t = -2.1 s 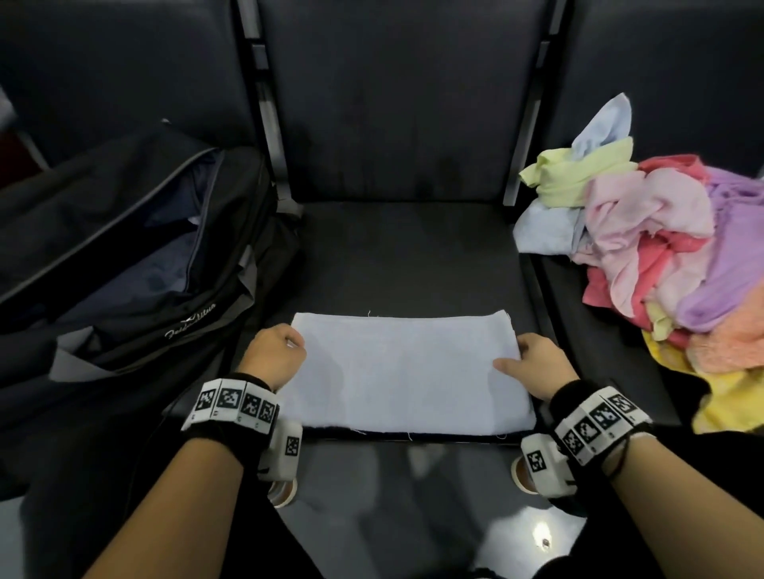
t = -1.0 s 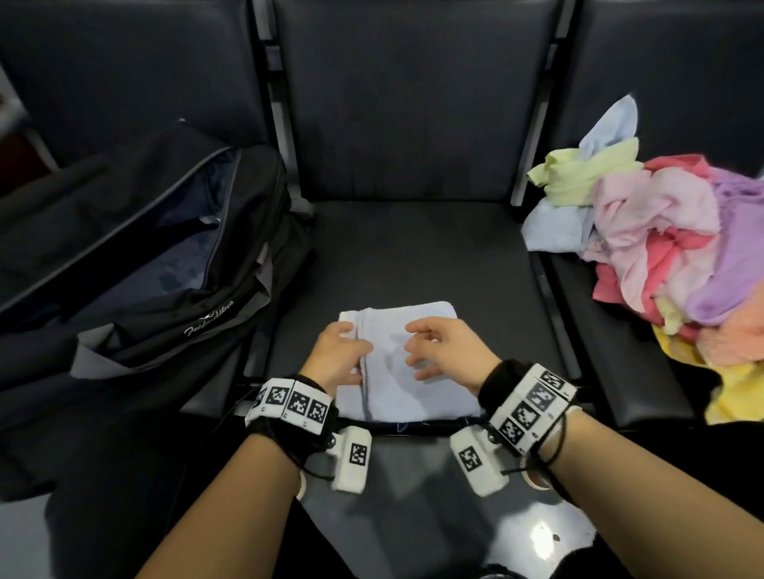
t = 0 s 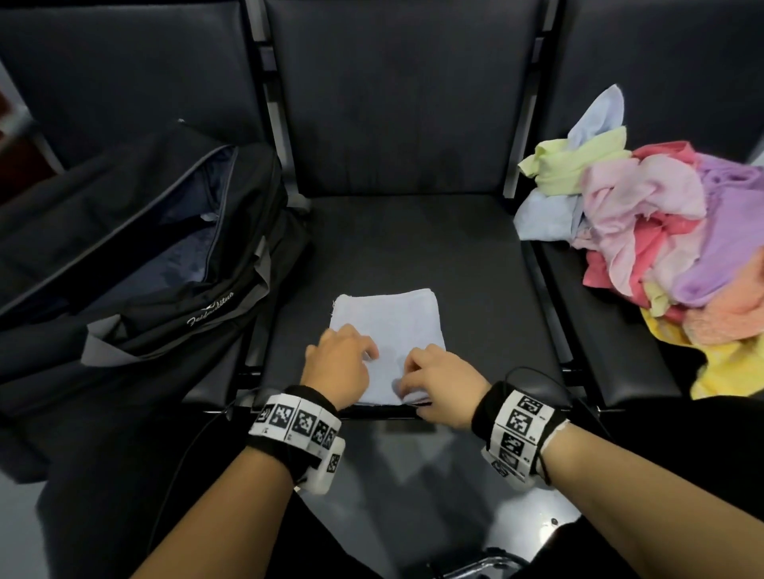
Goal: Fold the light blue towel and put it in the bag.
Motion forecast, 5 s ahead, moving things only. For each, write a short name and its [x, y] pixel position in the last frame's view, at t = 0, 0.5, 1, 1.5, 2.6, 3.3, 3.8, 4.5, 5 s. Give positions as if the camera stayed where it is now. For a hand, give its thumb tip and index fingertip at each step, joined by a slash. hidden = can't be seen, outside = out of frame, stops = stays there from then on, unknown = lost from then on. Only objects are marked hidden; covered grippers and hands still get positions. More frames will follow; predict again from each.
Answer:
light blue towel: [387, 340] [387, 333] [390, 332] [408, 346] [405, 341] [315, 277] [176, 232] [203, 239] [215, 234]
left hand: [352, 360]/[376, 351] [367, 372]/[376, 352] [352, 361]/[371, 357] [359, 346]/[356, 343] [386, 345]/[376, 294] [310, 266]/[308, 247] [158, 215]/[177, 225] [201, 251]/[196, 248] [200, 237]/[196, 244]
right hand: [419, 402]/[400, 395] [435, 370]/[422, 362] [441, 373]/[424, 357] [448, 337]/[447, 320] [421, 323]/[433, 308] [325, 294]/[329, 251] [179, 207]/[170, 165] [223, 246]/[220, 245] [237, 249]/[224, 245]

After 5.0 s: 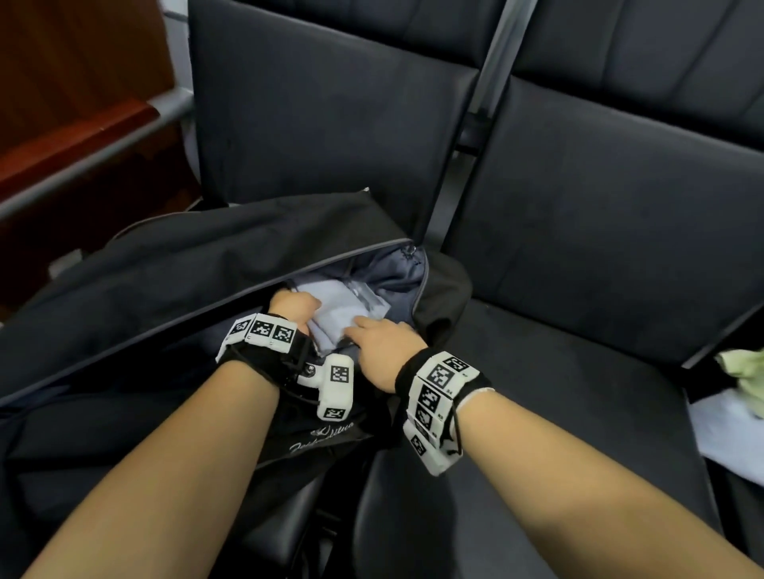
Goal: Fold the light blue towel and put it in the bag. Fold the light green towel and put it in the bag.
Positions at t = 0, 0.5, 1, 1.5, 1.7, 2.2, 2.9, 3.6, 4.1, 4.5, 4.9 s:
light blue towel: [337, 310] [313, 299] stops
light green towel: [746, 376] [746, 376] [746, 376] [759, 390] [759, 400] outside outside outside [541, 546] [508, 524] [523, 561]
left hand: [316, 303]/[306, 304] [518, 328]/[538, 321] outside outside outside outside unknown
right hand: [363, 353]/[346, 335] [622, 437]/[600, 389] outside outside outside outside unknown

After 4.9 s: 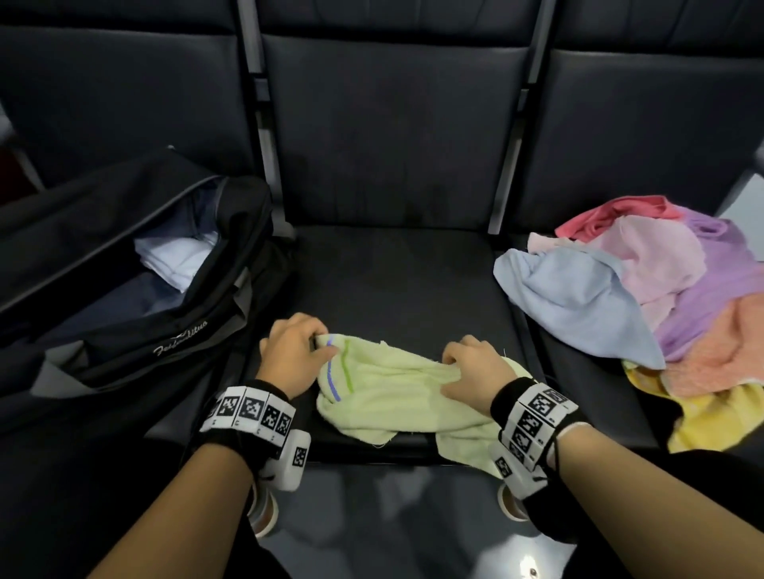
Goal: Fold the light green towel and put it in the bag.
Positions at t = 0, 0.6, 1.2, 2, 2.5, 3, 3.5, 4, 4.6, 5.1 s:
light green towel: [396, 393] [365, 390] [372, 359] [373, 388] [354, 370] [385, 335] [364, 359] [343, 368] [354, 377] [356, 380]
left hand: [335, 347]/[324, 346] [299, 297]/[292, 298] [267, 278]/[273, 292] [380, 335]/[378, 339] [225, 265]/[232, 264] [303, 224]/[315, 215] [322, 307]/[332, 283] [342, 311]/[348, 280] [352, 337]/[374, 301] [351, 323]/[370, 303]
right hand: [444, 386]/[444, 366] [380, 350]/[386, 357] [423, 306]/[438, 313] [380, 337]/[385, 342] [434, 345]/[452, 357] [498, 261]/[485, 238] [409, 334]/[394, 337] [346, 330]/[339, 328] [347, 330]/[366, 323] [359, 324]/[348, 322]

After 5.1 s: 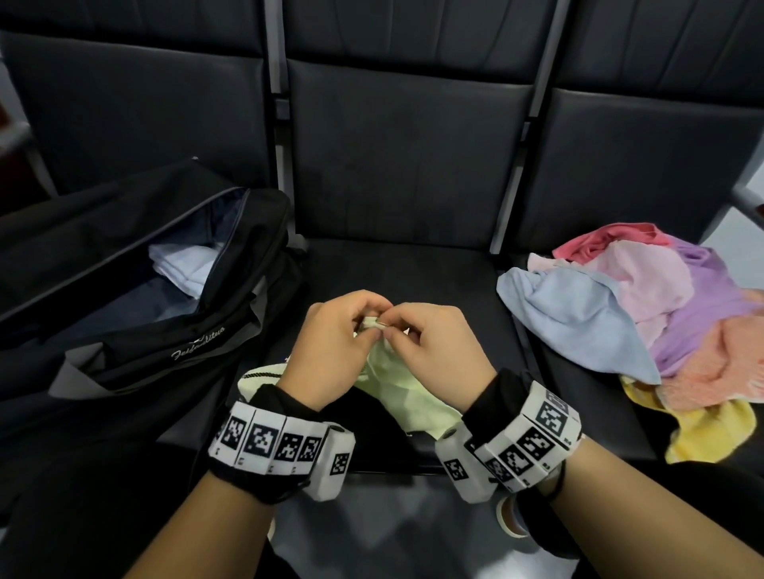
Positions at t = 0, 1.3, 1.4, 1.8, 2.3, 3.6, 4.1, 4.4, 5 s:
light green towel: [392, 382] [407, 321] [412, 317] [452, 328] [413, 299] [399, 381] [396, 386] [427, 391] [380, 393]
left hand: [377, 330]/[398, 312] [229, 203]/[247, 186] [224, 201]/[244, 185] [218, 190]/[236, 169] [254, 186]/[271, 177] [293, 323]/[307, 320] [296, 379]/[307, 371] [322, 384]/[340, 388] [347, 355]/[353, 367]
right hand: [386, 331]/[375, 329] [571, 265]/[566, 261] [589, 253]/[584, 248] [672, 210]/[674, 200] [579, 189]/[568, 190] [491, 327]/[493, 335] [476, 381]/[494, 388] [508, 369]/[515, 376] [400, 363]/[390, 344]

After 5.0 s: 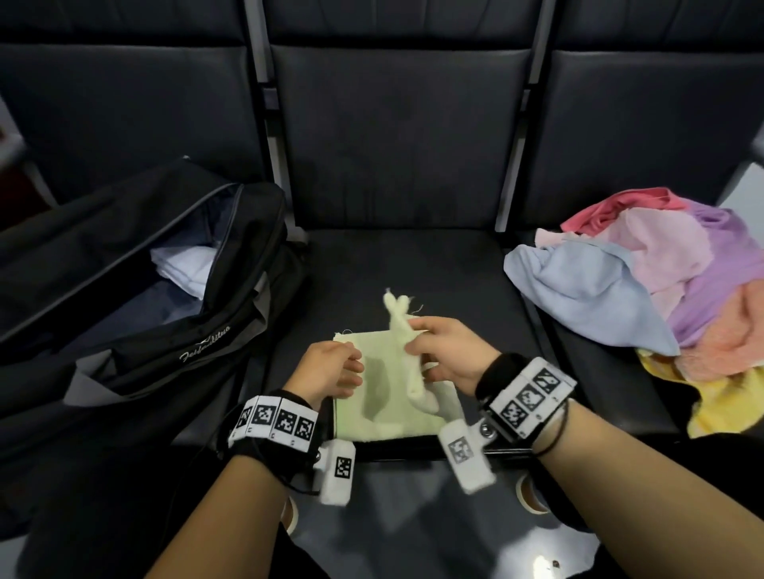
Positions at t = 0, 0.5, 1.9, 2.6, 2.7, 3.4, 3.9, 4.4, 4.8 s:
light green towel: [389, 382] [393, 381] [385, 367] [406, 376] [406, 378] [403, 386] [403, 391] [349, 350] [233, 292]
left hand: [353, 346]/[361, 357] [362, 384]/[360, 352] [364, 394]/[374, 393] [364, 380]/[355, 378] [366, 375]/[362, 375] [361, 369]/[352, 366] [403, 411]/[399, 342] [355, 339]/[348, 314] [211, 272]/[222, 271]
right hand: [407, 351]/[396, 332] [435, 380]/[423, 362] [430, 425]/[407, 398] [444, 366]/[446, 357] [444, 364]/[447, 357] [434, 374]/[443, 367] [425, 388]/[427, 367] [366, 337]/[375, 286] [244, 305]/[242, 261]

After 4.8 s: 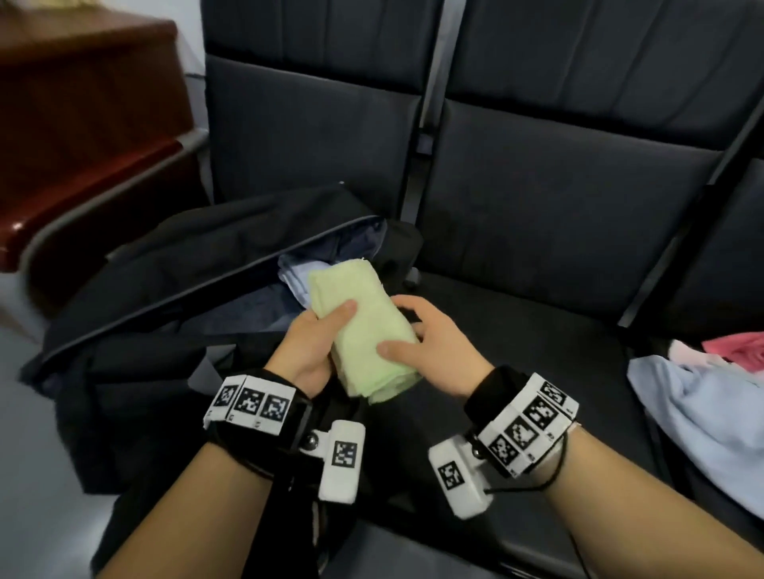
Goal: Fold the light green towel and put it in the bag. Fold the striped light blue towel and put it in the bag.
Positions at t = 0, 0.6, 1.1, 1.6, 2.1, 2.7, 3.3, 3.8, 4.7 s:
light green towel: [364, 328] [272, 303] [283, 300] [275, 294] stops
striped light blue towel: [707, 415] [707, 415] [707, 415] [707, 415] [707, 415] outside outside [577, 474] [552, 488]
left hand: [353, 304]/[357, 302] [261, 302]/[261, 297] [275, 292]/[265, 285] [506, 326]/[519, 314] [711, 429]/[743, 430] [759, 429]/outside outside [554, 424]/[575, 443] [523, 484]/[526, 496]
right hand: [379, 349]/[386, 303] [286, 296]/[282, 279] [299, 306]/[293, 285] [589, 363]/[578, 336] outside outside outside [649, 489]/[643, 495] [591, 490]/[596, 514]

